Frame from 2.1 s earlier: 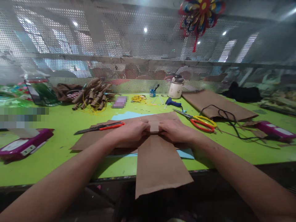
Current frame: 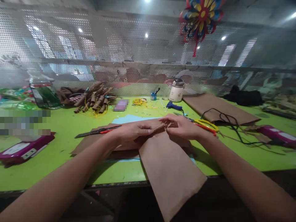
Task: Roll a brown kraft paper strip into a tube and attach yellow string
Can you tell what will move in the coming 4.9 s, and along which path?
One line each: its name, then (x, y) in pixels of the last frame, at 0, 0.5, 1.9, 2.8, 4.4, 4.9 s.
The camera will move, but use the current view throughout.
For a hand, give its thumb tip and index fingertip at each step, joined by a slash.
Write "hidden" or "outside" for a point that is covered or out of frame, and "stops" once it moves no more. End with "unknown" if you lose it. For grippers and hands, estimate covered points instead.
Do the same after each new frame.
brown kraft paper strip: (167, 165) (163, 166) (161, 160) (166, 165) (149, 161) (157, 166)
left hand: (156, 132)/(159, 135) (158, 133)/(158, 136) (151, 131)/(150, 133) (156, 133)/(155, 135) (148, 116)/(151, 118) (153, 133)/(148, 139)
right hand: (168, 129)/(159, 123) (161, 129)/(165, 136) (164, 128)/(162, 131) (163, 129)/(166, 134) (163, 129)/(160, 133) (157, 134)/(157, 137)

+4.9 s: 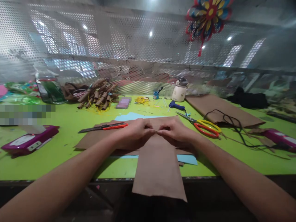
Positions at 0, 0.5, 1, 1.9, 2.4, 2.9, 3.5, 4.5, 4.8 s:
brown kraft paper strip: (158, 163) (160, 161) (161, 160) (164, 162) (161, 159) (161, 158) (161, 159) (160, 157) (156, 158)
left hand: (155, 131)/(150, 137) (152, 133)/(150, 136) (149, 137)/(146, 138) (155, 129)/(153, 135) (156, 130)/(158, 133) (159, 131)/(165, 130) (155, 132)/(153, 136) (151, 132)/(146, 135) (149, 133)/(148, 135)
right hand: (159, 133)/(159, 135) (160, 134)/(159, 136) (164, 135)/(165, 136) (167, 130)/(168, 134) (166, 127)/(165, 130) (162, 124)/(163, 131) (162, 127)/(165, 132) (165, 128)/(166, 134) (163, 132)/(160, 133)

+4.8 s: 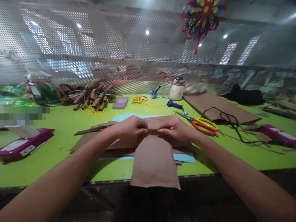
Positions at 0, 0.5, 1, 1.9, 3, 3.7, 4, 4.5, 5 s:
brown kraft paper strip: (154, 158) (155, 161) (156, 159) (170, 133) (157, 158) (159, 158) (157, 159) (158, 163) (153, 156)
right hand: (160, 132)/(157, 133) (159, 132)/(160, 136) (162, 123)/(164, 132) (164, 126)/(162, 125) (161, 135)/(160, 137) (167, 138)/(167, 139) (163, 138)/(162, 139) (165, 138)/(164, 140) (162, 131)/(163, 133)

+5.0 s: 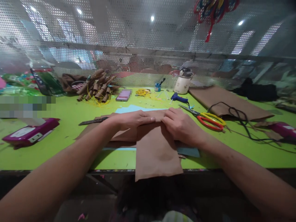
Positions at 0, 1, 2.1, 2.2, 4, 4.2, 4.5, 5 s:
brown kraft paper strip: (156, 148) (164, 151) (166, 149) (166, 148) (150, 147) (155, 140) (157, 152) (156, 148)
left hand: (157, 120)/(156, 127) (161, 124)/(157, 128) (160, 123)/(154, 127) (160, 122)/(154, 127) (167, 114)/(167, 120) (153, 104)/(155, 108) (157, 111)/(159, 117) (156, 126)/(152, 128)
right hand: (166, 123)/(167, 126) (167, 120)/(171, 127) (167, 121)/(168, 126) (167, 121)/(168, 125) (176, 113)/(170, 107) (174, 116)/(170, 115) (165, 126)/(164, 128) (158, 126)/(159, 128)

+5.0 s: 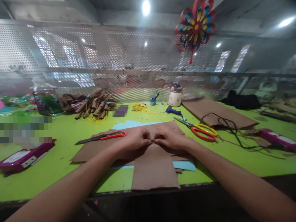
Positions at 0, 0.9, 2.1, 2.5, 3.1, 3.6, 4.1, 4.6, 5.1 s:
brown kraft paper strip: (154, 164) (156, 163) (156, 165) (153, 162) (159, 161) (162, 162) (161, 162) (162, 158) (166, 159)
left hand: (153, 141)/(149, 143) (145, 143)/(143, 145) (147, 146)/(146, 146) (152, 135)/(150, 143) (155, 139)/(155, 143) (158, 139)/(159, 141) (157, 139)/(157, 142) (156, 138)/(151, 142) (155, 139)/(152, 143)

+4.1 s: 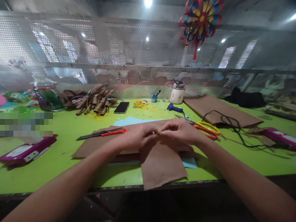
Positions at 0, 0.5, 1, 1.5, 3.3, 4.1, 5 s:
brown kraft paper strip: (162, 159) (163, 155) (167, 156) (166, 154) (155, 154) (156, 157) (157, 154)
left hand: (158, 136)/(158, 139) (157, 135)/(152, 139) (156, 136)/(153, 140) (156, 136)/(152, 139) (152, 122)/(154, 126) (150, 140)/(147, 145) (145, 144)/(146, 144)
right hand: (162, 135)/(161, 134) (165, 130)/(165, 132) (166, 131)/(166, 132) (166, 131)/(166, 134) (165, 132)/(161, 132) (157, 141)/(157, 142) (165, 140)/(164, 143)

